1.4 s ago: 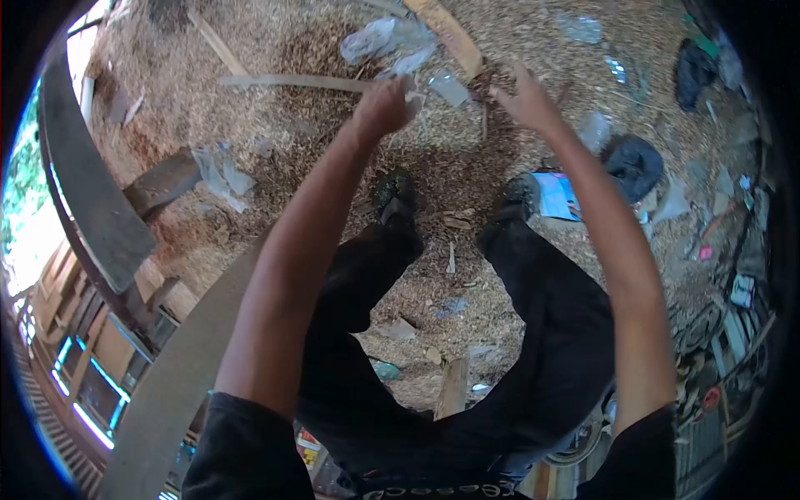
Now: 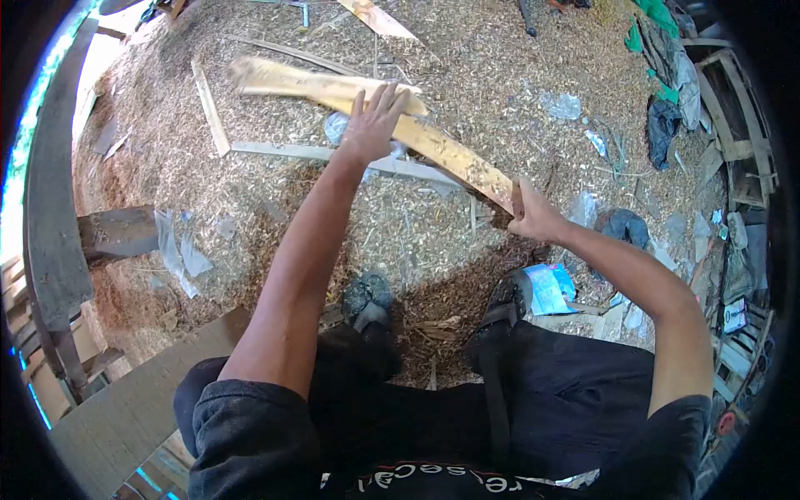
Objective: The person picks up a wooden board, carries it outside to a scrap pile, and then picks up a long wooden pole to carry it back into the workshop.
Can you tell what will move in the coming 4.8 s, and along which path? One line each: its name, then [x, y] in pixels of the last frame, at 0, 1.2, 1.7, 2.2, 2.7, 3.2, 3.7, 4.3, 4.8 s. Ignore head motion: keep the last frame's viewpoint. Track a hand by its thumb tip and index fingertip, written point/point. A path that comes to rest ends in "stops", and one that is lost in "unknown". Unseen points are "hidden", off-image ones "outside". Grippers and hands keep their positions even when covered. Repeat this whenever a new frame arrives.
bundle of pale wooden boards: [431, 144] [391, 171] [374, 172] [387, 166] [378, 167] [374, 161] [406, 144] [696, 37] hidden
left hand: [395, 139]/[404, 90] [413, 196]/[412, 143] [364, 189]/[369, 154] [371, 180]/[374, 144] [357, 179]/[364, 148] [357, 177]/[358, 146] [379, 164]/[376, 134] [542, 130]/[541, 21] unknown
right hand: [511, 221]/[516, 186] [441, 186]/[432, 138] [429, 191]/[417, 158] [446, 195]/[432, 148] [420, 196]/[410, 155] [409, 183]/[406, 152] [431, 157]/[424, 131] [691, 132]/[676, 95] unknown

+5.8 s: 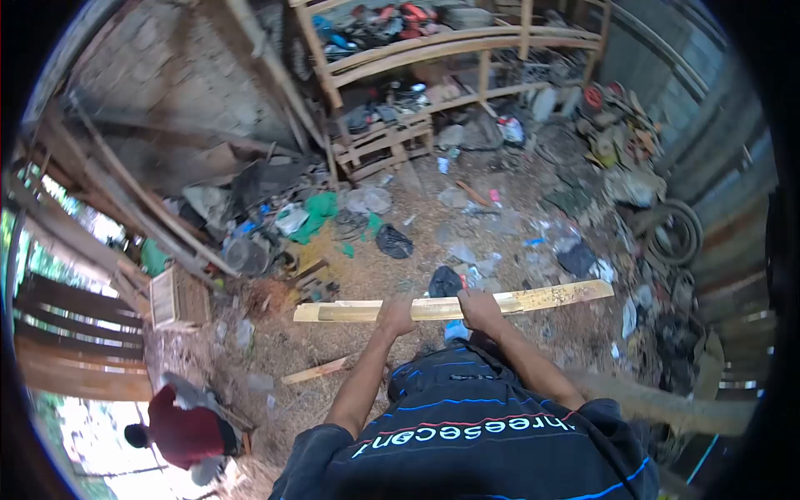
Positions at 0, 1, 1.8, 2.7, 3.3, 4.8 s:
bundle of pale wooden boards: [445, 307] [537, 391] [577, 438] outside outside hidden
left hand: [414, 319]/[414, 300] [517, 369]/[524, 361] [577, 417]/[579, 410] [567, 485]/[573, 484] outside unknown
right hand: [466, 307]/[465, 301] [545, 402]/[547, 398] [574, 439]/[586, 437] outside outside unknown

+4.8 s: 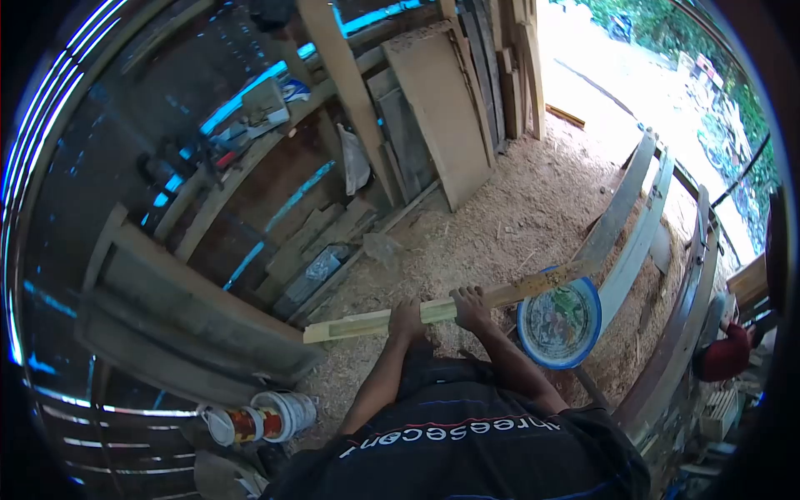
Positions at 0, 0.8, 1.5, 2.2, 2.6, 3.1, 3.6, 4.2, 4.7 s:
bundle of pale wooden boards: [446, 309] [487, 204] [561, 149] [587, 115] [590, 102] [608, 85] [619, 86] [624, 80] [635, 75]
left hand: [424, 319]/[418, 303] [464, 199]/[467, 194] [545, 140]/[547, 138] [577, 108]/[577, 108] [579, 95]/[580, 94] [598, 80]/[597, 79] [611, 81]/[612, 80] [617, 76]/[618, 75] [628, 72]/[628, 71]
right hand: [457, 307]/[453, 296] [495, 206]/[498, 201] [567, 156]/[569, 151] [594, 120]/[595, 117] [594, 105]/[595, 104] [612, 87]/[612, 86] [623, 89]/[623, 88] [627, 82]/[629, 82] [639, 76]/[638, 76]

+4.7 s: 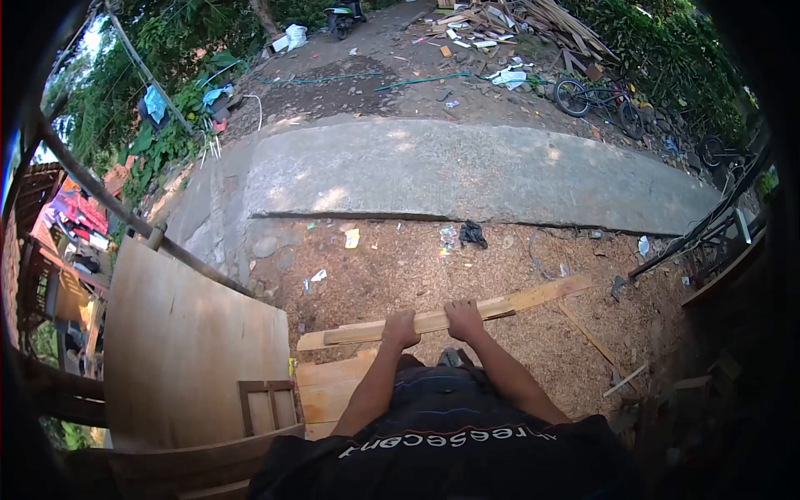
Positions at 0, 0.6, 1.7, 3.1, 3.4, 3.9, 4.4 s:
bundle of pale wooden boards: [439, 320] [444, 230] [430, 121] [420, 58] [422, 55] [422, 45] [425, 42]
left hand: [414, 337]/[410, 324] [418, 213]/[418, 204] [411, 87]/[410, 84] [405, 40]/[404, 38] [409, 34]/[408, 33] [409, 24]/[411, 23] [413, 23]/[413, 22]
right hand: [452, 320]/[450, 312] [449, 208]/[448, 197] [432, 85]/[430, 81] [418, 34]/[417, 34] [421, 32]/[420, 31] [420, 24]/[421, 23] [423, 22]/[423, 21]

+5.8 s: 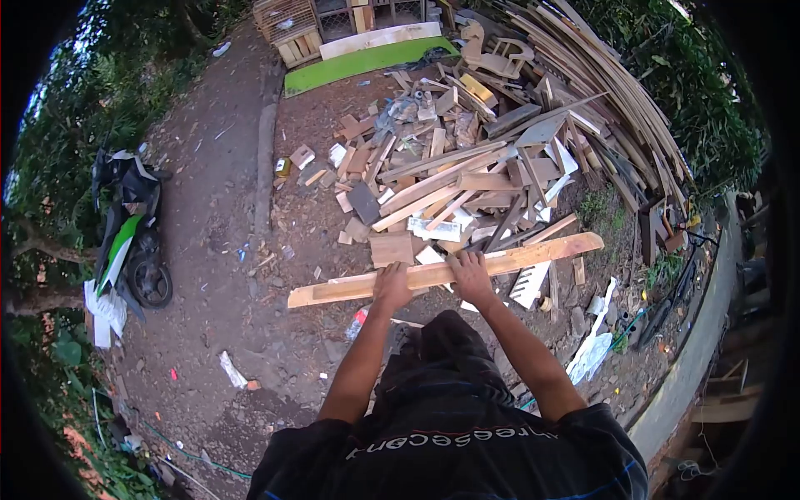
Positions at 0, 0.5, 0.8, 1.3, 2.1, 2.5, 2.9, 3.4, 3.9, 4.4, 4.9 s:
bundle of pale wooden boards: [442, 272] [454, 197] [458, 142] [464, 144] [464, 144] [464, 144] [464, 144] [464, 144] hidden hidden hidden
left hand: [408, 289]/[407, 266] [428, 201]/[421, 182] [431, 142]/[425, 124] [434, 154]/[431, 147] [443, 258]/[439, 256] [468, 326]/[467, 320] [454, 412]/[453, 408] [463, 473]/[464, 469] outside/[512, 499] outside outside
right hand: [455, 283]/[450, 258] [466, 187]/[462, 171] [479, 121]/[476, 110] [485, 146]/[486, 141] [464, 273]/[467, 280] [460, 351]/[464, 349] [444, 439]/[446, 436] [443, 483]/[439, 483] outside outside outside

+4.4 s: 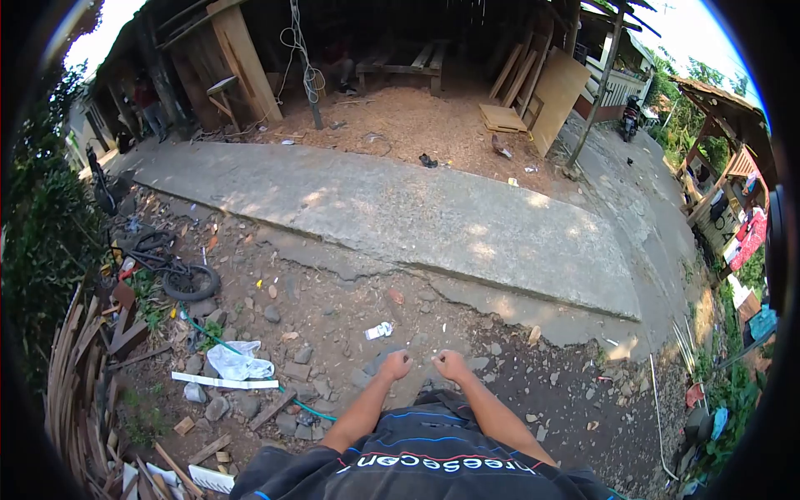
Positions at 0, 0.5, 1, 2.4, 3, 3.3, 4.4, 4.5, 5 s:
left hand: [412, 361]/[408, 360] [445, 287]/[441, 290] [457, 197]/[453, 201] [470, 104]/[468, 108] [470, 89]/[468, 92] [470, 83]/[469, 86] [467, 65]/[465, 66] [467, 59]/[466, 61] [467, 54]/[466, 56]
right hand: [432, 358]/[438, 359] [461, 297]/[464, 300] [477, 191]/[479, 196] [480, 99]/[483, 100] [480, 79]/[482, 83] [482, 83]/[483, 86] [474, 59]/[475, 61] [474, 55]/[475, 57] [473, 52]/[475, 53]

